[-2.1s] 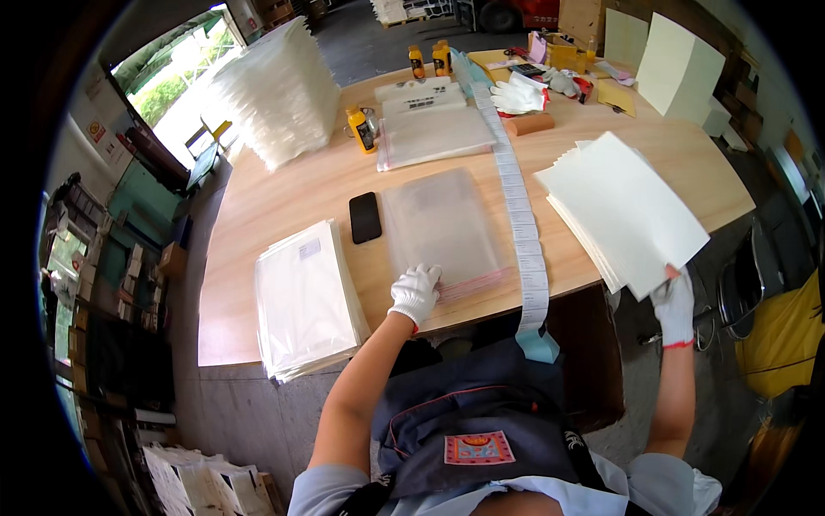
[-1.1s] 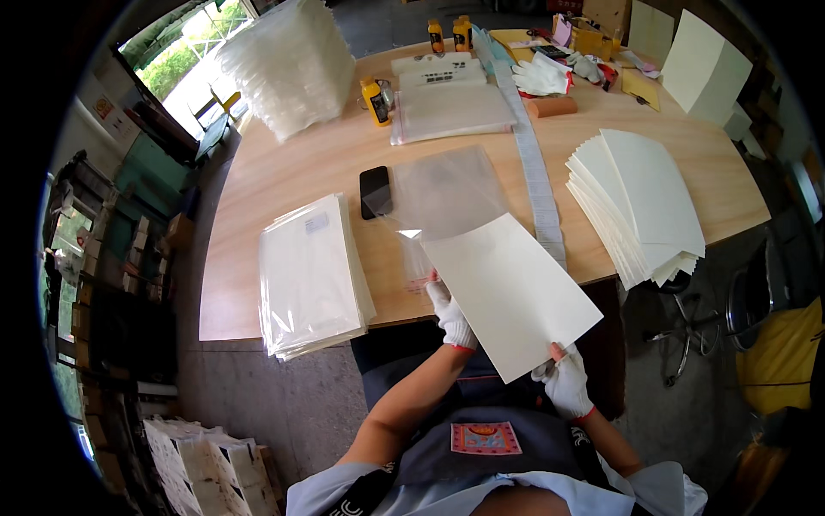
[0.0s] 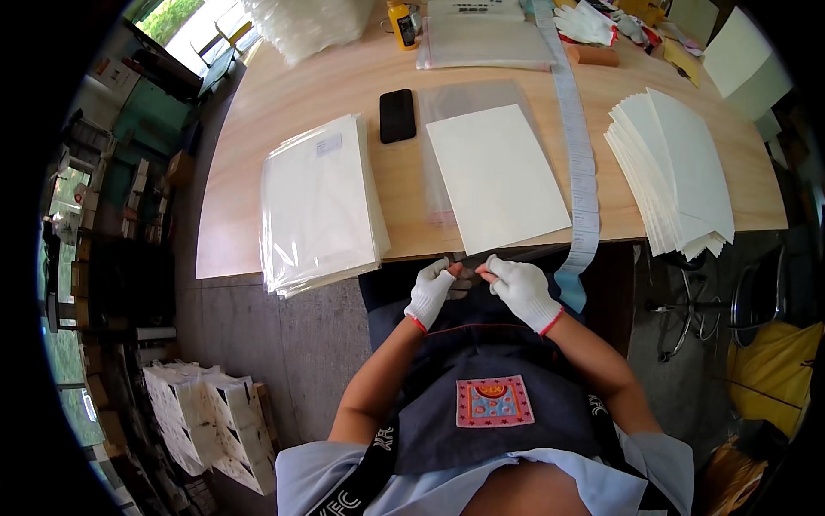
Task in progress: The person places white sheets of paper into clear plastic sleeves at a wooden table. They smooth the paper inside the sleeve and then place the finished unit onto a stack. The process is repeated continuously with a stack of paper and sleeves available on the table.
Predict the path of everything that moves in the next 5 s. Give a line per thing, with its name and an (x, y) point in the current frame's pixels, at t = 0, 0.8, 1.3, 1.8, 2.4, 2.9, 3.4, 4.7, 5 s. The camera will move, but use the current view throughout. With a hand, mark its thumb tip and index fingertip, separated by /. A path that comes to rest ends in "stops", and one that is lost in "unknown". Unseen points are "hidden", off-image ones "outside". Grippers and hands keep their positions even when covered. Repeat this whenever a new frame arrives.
white paper sheet: (496, 178) (494, 188) (496, 186) (501, 198) (492, 205) (491, 205) (491, 205) (475, 239) (488, 239)
clear plastic sleeve: (494, 183) (494, 193) (495, 191) (500, 202) (492, 205) (490, 206) (490, 206) (474, 239) (488, 239)
long blue strip of labels: (580, 155) (580, 155) (580, 155) (580, 155) (580, 155) (580, 155) (612, 178) (529, 103) (529, 103)
small white label sticker: hidden hidden hidden hidden hidden hidden (583, 300) (503, 179) (507, 188)
thin adhesive liner strip: (477, 270) (577, 268) (457, 276) hidden hidden hidden hidden hidden hidden
left hand: (458, 263)/(462, 269) (450, 272)/(454, 280) (449, 271)/(454, 278) (442, 275)/(448, 286) (443, 275)/(430, 278) (459, 287)/(464, 282) (573, 289)/(573, 288) (433, 310)/(433, 310) (438, 290)/(437, 272)
right hand: (486, 275)/(487, 272) (615, 271)/(616, 272) (461, 279)/(466, 272) (632, 337)/(638, 340) (546, 267)/(559, 264) (584, 274)/(591, 267) (594, 311)/(604, 303) (528, 175)/(535, 163) (545, 292)/(549, 295)

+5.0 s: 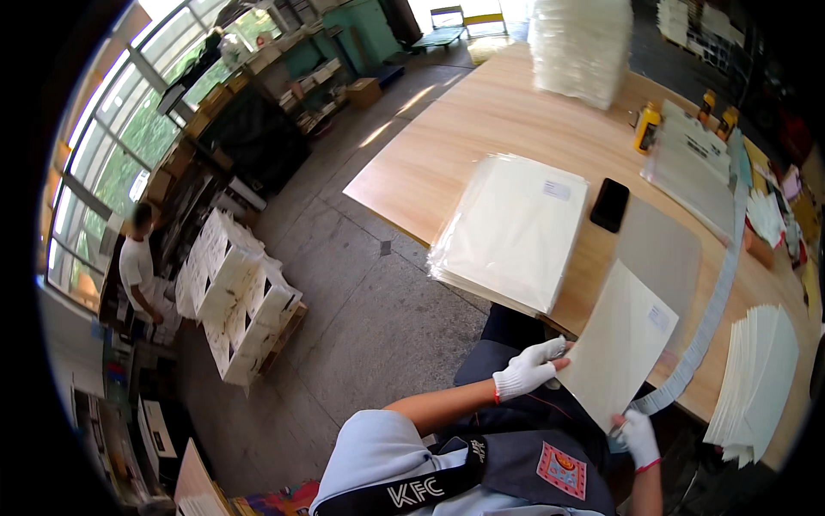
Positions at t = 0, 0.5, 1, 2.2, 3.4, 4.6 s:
white paper sheet: (619, 346) (522, 223) stops
white paper sheet: (768, 381) (768, 381) (768, 381) (761, 395) (655, 377) (647, 306)
clear plastic sleeve: (619, 346) (522, 223) stops
clear plastic sleeve: hidden (656, 277) (656, 277) (656, 277) (656, 273) (643, 309)
small white label sticker: (659, 317) (568, 181) (571, 189) stops
left hand: (564, 361)/(568, 345) (454, 240)/(456, 231) (447, 257)/(425, 234) (601, 333)/(619, 313) (608, 307)/(626, 302) (577, 355)/(575, 360)
right hand: (620, 412)/(620, 416) (564, 275)/(569, 289) (651, 362)/(647, 368) (729, 457)/(726, 459) (656, 438)/(654, 427) (598, 379)/(596, 374)

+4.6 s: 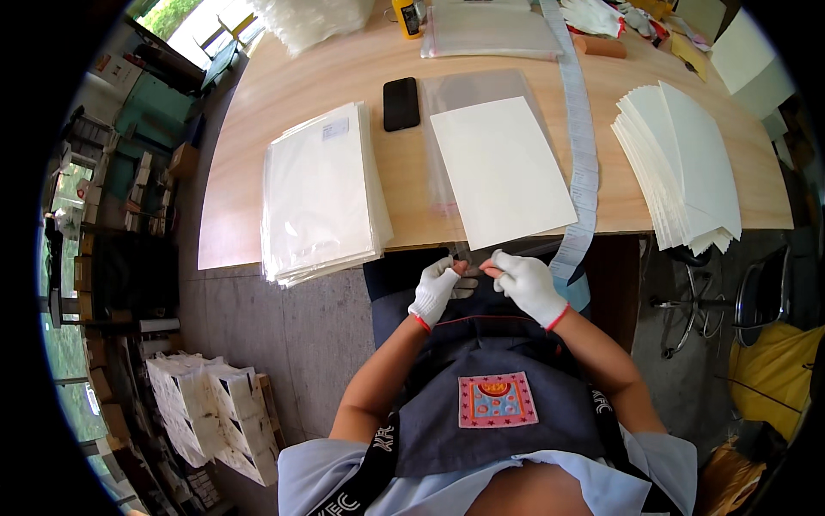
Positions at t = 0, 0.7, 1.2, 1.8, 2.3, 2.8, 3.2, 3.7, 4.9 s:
white paper sheet: (501, 172) (496, 181) (496, 183) (487, 192) (487, 192) (482, 206) (489, 233) (451, 213) (316, 189)
clear plastic sleeve: (499, 177) (495, 186) (494, 185) (485, 193) (485, 193) (481, 207) (487, 233) (451, 213) (316, 189)
long blue strip of labels: (581, 135) (581, 135) (581, 135) (581, 135) (602, 156) (584, 124) stops
small white label sticker: hidden hidden hidden hidden (579, 283) (526, 237) (508, 172) (472, 157) (331, 127)
thin adhesive liner strip: (481, 267) (588, 252) hidden hidden hidden hidden hidden hidden hidden
left hand: (462, 261)/(467, 265) (445, 265)/(452, 274) (451, 273)/(451, 267) (458, 274)/(465, 273) (566, 271)/(569, 274) (439, 273)/(441, 272) (444, 301)/(448, 301) (392, 281)/(394, 264) (384, 263)/(373, 248)
right hand: (496, 270)/(491, 267) (623, 260)/(618, 262) (568, 272)/(571, 254) (571, 264)/(585, 255) (587, 303)/(595, 295) (541, 229)/(541, 227) (520, 160)/(532, 160) (503, 278)/(504, 282) (679, 207)/(685, 201)

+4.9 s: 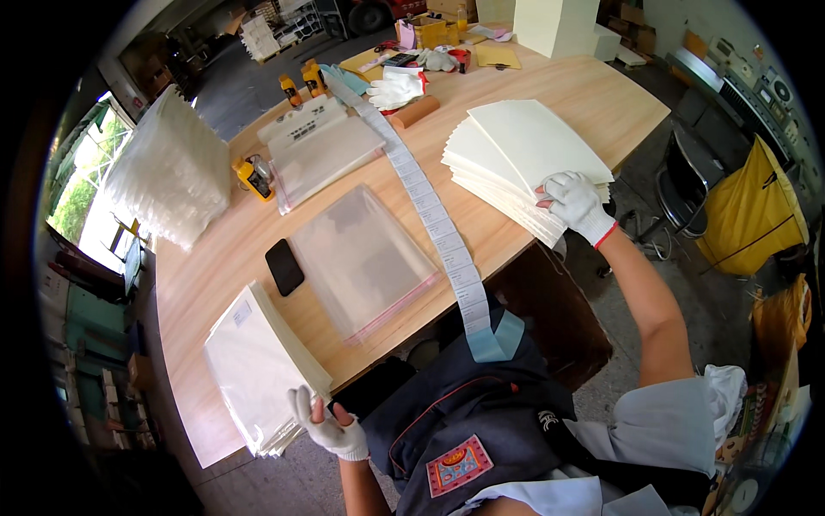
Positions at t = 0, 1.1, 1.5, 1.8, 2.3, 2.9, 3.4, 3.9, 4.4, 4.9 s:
white paper sheet: (538, 144) (553, 155) (462, 312) (458, 335) (461, 298) (438, 304) (422, 286) (417, 311) (383, 285) (380, 293)
clear plastic sleeve: (363, 261) (363, 261) (363, 261) (357, 260) (353, 260) (357, 275) (361, 271) (384, 309) (380, 293) (376, 301)
left hand: (332, 404)/(316, 397) (373, 316)/(373, 302) (363, 313)/(361, 299) (366, 313)/(363, 297) (356, 307)/(358, 294) (377, 307)/(363, 301) (349, 309)/(354, 305) (400, 361)/(400, 350) (424, 361)/(431, 359) (398, 374)/(406, 375)
right hand: (543, 203)/(546, 194) (607, 187)/(604, 185) (545, 281)/(525, 283) (533, 309)/(515, 311) (533, 305)/(519, 300) (503, 317)/(494, 323) (482, 298)/(476, 298) (478, 324)/(475, 326) (461, 319)/(447, 319) (417, 348)/(401, 337)

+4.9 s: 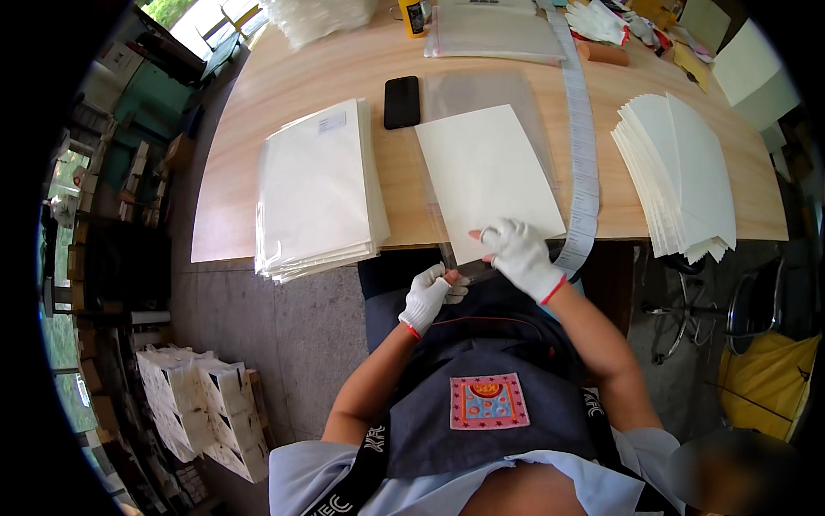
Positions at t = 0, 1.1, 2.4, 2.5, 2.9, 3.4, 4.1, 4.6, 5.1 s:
white paper sheet: (487, 183) (488, 194) (478, 197) (478, 197) (478, 197) (482, 235) (394, 190) (316, 186) (326, 176)
clear plastic sleeve: (485, 188) (488, 199) (477, 198) (477, 198) (477, 198) (481, 235) (394, 190) (316, 186) (326, 176)
small white label sticker: hidden hidden (572, 286) (576, 293) (580, 260) (496, 172) (421, 146) (330, 122) (354, 109)
left hand: (453, 270)/(458, 274) (428, 284)/(424, 284) (563, 280)/(565, 282) (572, 278)/(573, 280) (490, 272)/(493, 272) (434, 305)/(433, 307) (345, 273)/(347, 270) (270, 265)/(258, 255) (330, 297)/(317, 284)
right hand: (489, 256)/(482, 237) (622, 343)/(631, 345) (581, 300)/(590, 287) (585, 305)/(595, 295) (578, 272)/(583, 268) (501, 163)/(508, 163) (470, 248)/(479, 258) (414, 221)/(409, 227) (682, 211)/(687, 209)

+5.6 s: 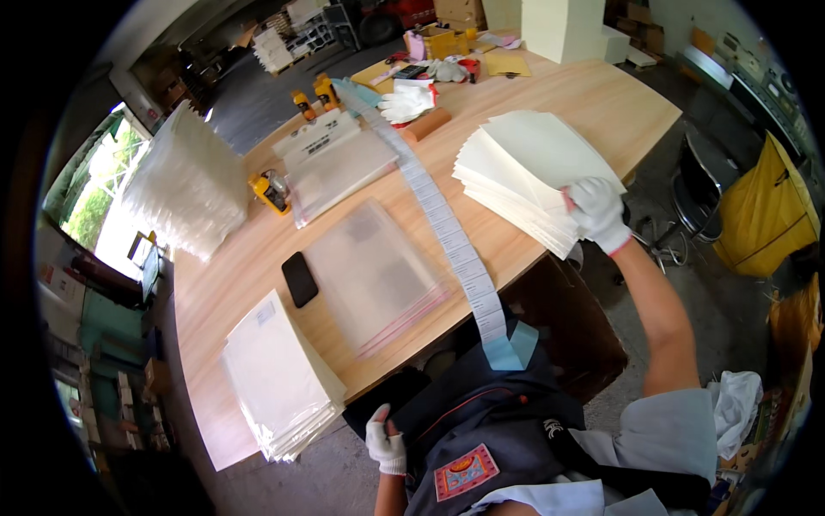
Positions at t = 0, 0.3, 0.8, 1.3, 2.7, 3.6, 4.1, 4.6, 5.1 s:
white paper sheet: (554, 155) (551, 187) (547, 172) (481, 301) (412, 292) (397, 295) (407, 301) (399, 311) (398, 314)
clear plastic sleeve: (374, 275) (374, 275) (374, 275) (368, 276) (413, 297) (398, 299) (409, 306) (398, 312) (397, 316)
left hand: (388, 421)/(385, 410) (361, 380)/(359, 366) (292, 379)/(269, 366) (380, 331)/(376, 317) (448, 369)/(453, 367) (404, 381)/(412, 383) (400, 400)/(395, 398) (398, 384)/(392, 392) (423, 389)/(422, 384)
right hand: (567, 200)/(573, 196) (611, 243)/(614, 253) (607, 193)/(604, 198) (569, 270)/(552, 264) (481, 322)/(470, 322) (415, 382)/(415, 375) (593, 337)/(599, 332) (463, 324)/(472, 316) (509, 306)/(516, 290)

